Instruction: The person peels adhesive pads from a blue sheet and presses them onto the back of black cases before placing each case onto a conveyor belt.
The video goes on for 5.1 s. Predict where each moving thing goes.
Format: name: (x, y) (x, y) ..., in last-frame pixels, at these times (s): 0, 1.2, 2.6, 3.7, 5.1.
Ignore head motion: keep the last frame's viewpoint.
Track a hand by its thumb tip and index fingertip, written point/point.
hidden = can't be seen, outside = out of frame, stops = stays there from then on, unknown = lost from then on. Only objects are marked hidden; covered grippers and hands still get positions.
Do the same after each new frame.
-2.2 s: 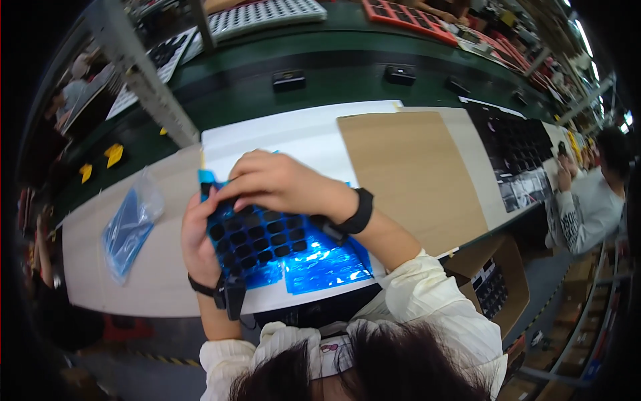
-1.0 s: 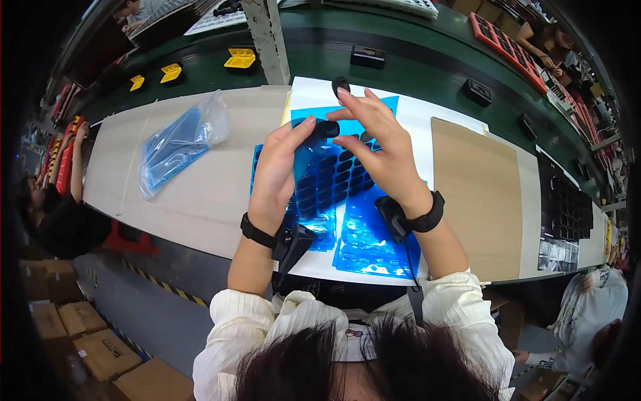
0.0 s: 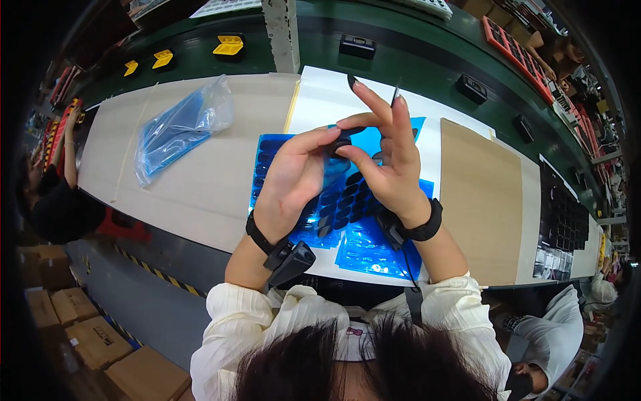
blue sheet of black adhesive pads: (351, 180) (367, 175) stops
black case with yellow interior: (357, 46) (327, 42) (419, 111) (414, 112) (425, 103)
black adhesive pad: (339, 148) (483, 134) (437, 117) (441, 117) (449, 105)
black adhesive pad: (353, 81) (497, 104) (456, 79) hidden hidden
left hand: (321, 126)/(339, 119) (321, 52)/(317, 30) (413, 134)/(426, 83) (425, 132)/(440, 79) (443, 114)/(432, 76)
right hand: (343, 148)/(395, 89) (491, 125)/(528, 95) (444, 114)/(481, 72) (449, 121)/(486, 79) (475, 94)/(502, 76)

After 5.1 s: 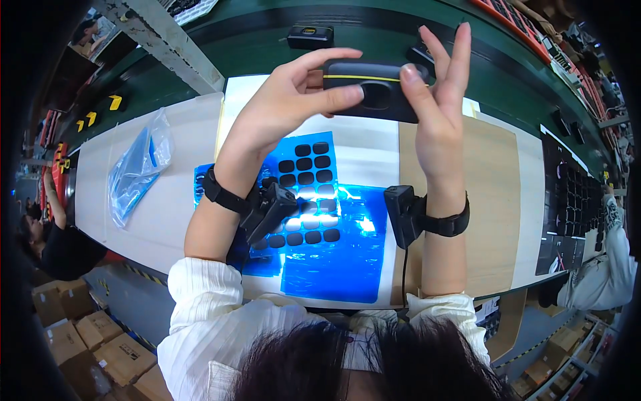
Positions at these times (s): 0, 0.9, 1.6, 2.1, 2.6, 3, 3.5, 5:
black case with yellow interior: (373, 88) (166, 75) stops
black case with yellow interior: (311, 37) (291, 38) (360, 50) (389, 90) (385, 86) (378, 81) (405, 87) (272, 46)
black case with yellow interior: (423, 57) (423, 57) (423, 57) hidden hidden hidden hidden (317, 30)
black adhesive pad: hidden (474, 79) (452, 95) (411, 100) (407, 99) (409, 93) (423, 96) hidden
black adhesive pad: hidden hidden (503, 43) hidden hidden hidden hidden (476, 87)
left hand: (364, 112)/(352, 56) (290, 35)/(293, 6) (362, 79)/(366, 25) (394, 132)/(408, 54) (390, 132)/(408, 50) (403, 120)/(412, 31) (396, 115)/(403, 32) (313, 45)/(325, 14)
right hand: (410, 70)/(460, 31) (481, 74)/(523, 52) (472, 73)/(510, 40) (436, 93)/(481, 48) (435, 100)/(478, 53) (434, 86)/(477, 38) (495, 111)/(531, 39) (481, 85)/(482, 82)

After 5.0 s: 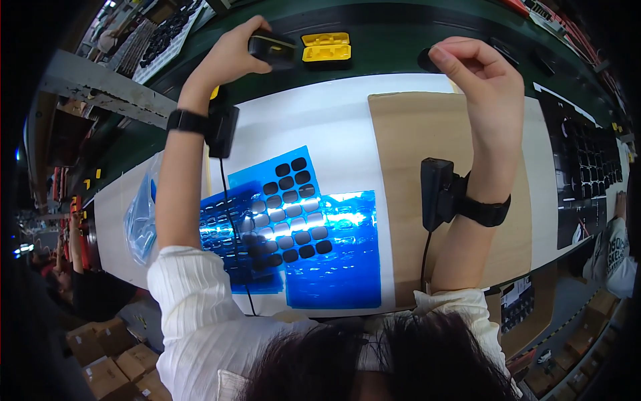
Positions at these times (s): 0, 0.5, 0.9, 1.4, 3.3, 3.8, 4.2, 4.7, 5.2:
blue sheet of black adhesive pads: (282, 211) (282, 211) (282, 211) (282, 211) (298, 201) (293, 206) (290, 206) (243, 143) (224, 199)
black case with yellow interior: (272, 48) (362, 104) (353, 108) (351, 103) (317, 47) stops
black adhesive pad: (429, 60) (370, 104) (356, 117) (352, 116) hidden hidden hidden hidden hidden
left hand: (268, 66)/(270, 32) (347, 151)/(351, 60) (341, 156)/(343, 63) (342, 153)/(343, 62) (278, 150)/(276, 110) (247, 169)/(240, 137) (246, 168)/(236, 134) (212, 154)/(220, 123) (217, 145)/(230, 114)
right hand: (433, 56)/(434, 52) (386, 79)/(385, 90) (365, 93)/(371, 103) (361, 95)/(368, 93) (311, 174)/(302, 125) (315, 172)/(307, 135) (311, 173)/(314, 153) (305, 138)/(315, 115) (284, 146)/(252, 115)

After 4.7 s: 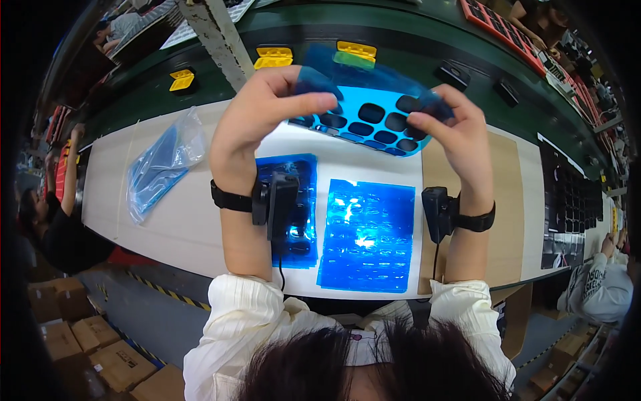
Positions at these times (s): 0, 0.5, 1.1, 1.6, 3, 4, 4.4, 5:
blue sheet of black adhesive pads: (366, 105) (383, 133) (390, 147) (382, 147) (395, 182) (399, 195) stops
black case with yellow interior: (453, 74) (453, 74) (453, 74) (453, 74) (453, 74) (359, 57) (439, 102) (456, 132)
black adhesive pad: hidden hidden hidden (383, 136) (421, 147) (462, 105) (447, 118) (427, 134)
black adhesive pad: hidden (407, 110) (430, 153) (389, 69) (464, 72) (503, 63) (495, 60) (473, 65)
left hand: (330, 104)/(329, 85) (371, 94)/(378, 78) (384, 110)/(389, 94) (381, 99)/(387, 86) (382, 123)/(376, 97) (345, 67)/(345, 40) (403, 133)/(403, 65) (410, 171)/(405, 73)
right hand: (407, 122)/(415, 109) (414, 118)/(423, 86) (426, 160)/(436, 132) (390, 140)/(392, 79) (427, 144)/(467, 66) (472, 98)/(502, 62) (460, 109)/(492, 58) (441, 122)/(485, 54)

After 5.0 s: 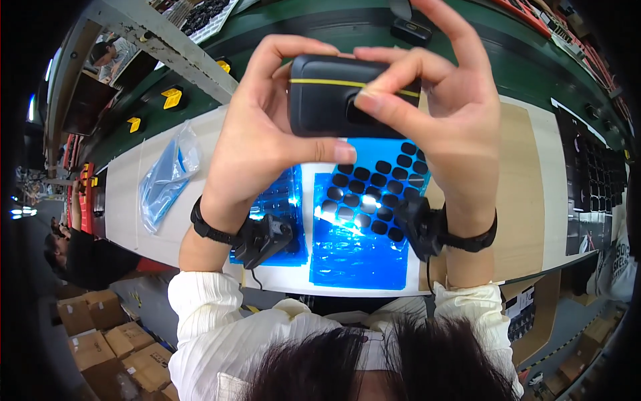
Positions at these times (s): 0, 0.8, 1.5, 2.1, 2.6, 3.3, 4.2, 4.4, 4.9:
black case with yellow interior: (353, 97) (336, 83) (269, 70) (219, 66) stops
black case with yellow interior: (411, 32) (411, 32) (411, 32) (351, 19) (331, 52) (353, 119) (274, 60) (167, 65) (310, 56)
black adhesive pad: (401, 8) (446, 39) (466, 56) (472, 68) (453, 83) (385, 136) (373, 104) (377, 96) (384, 81)
left hand: (355, 157)/(328, 46) (332, 89)/(337, 16) (336, 44)/(349, 10) (361, 44)/(358, 21) (387, 82)/(380, 41) (376, 188)/(284, 12) (369, 155)/(287, 9) (354, 111)/(310, 23) (365, 87)/(326, 27)
right hand: (367, 91)/outside (405, 55)/(432, 13) (468, 61)/(473, 60) (474, 62)/(477, 65) (488, 61)/(492, 71) (396, 112)/(413, 124) (381, 67)/(396, 12) (377, 66)/outside (412, 43)/(432, 0)

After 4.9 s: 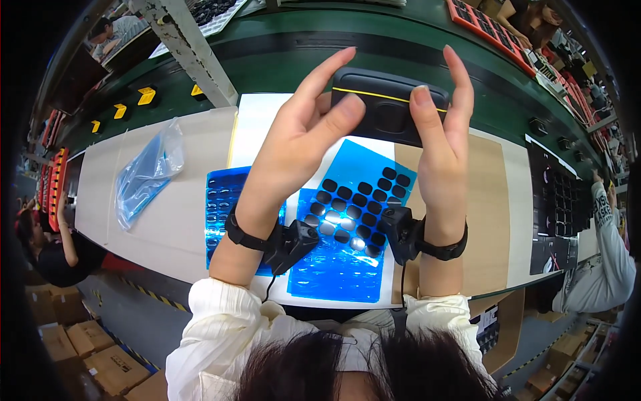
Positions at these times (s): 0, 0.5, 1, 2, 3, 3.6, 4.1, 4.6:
black case with yellow interior: (389, 105) (367, 99) (372, 60) (293, 105) stops
left hand: (378, 119)/(347, 56) (361, 130)/(316, 40) (317, 111)/(289, 57) unknown
right hand: (425, 90)/(443, 51) (398, 85)/(403, 55) (384, 47)/(378, 50) unknown

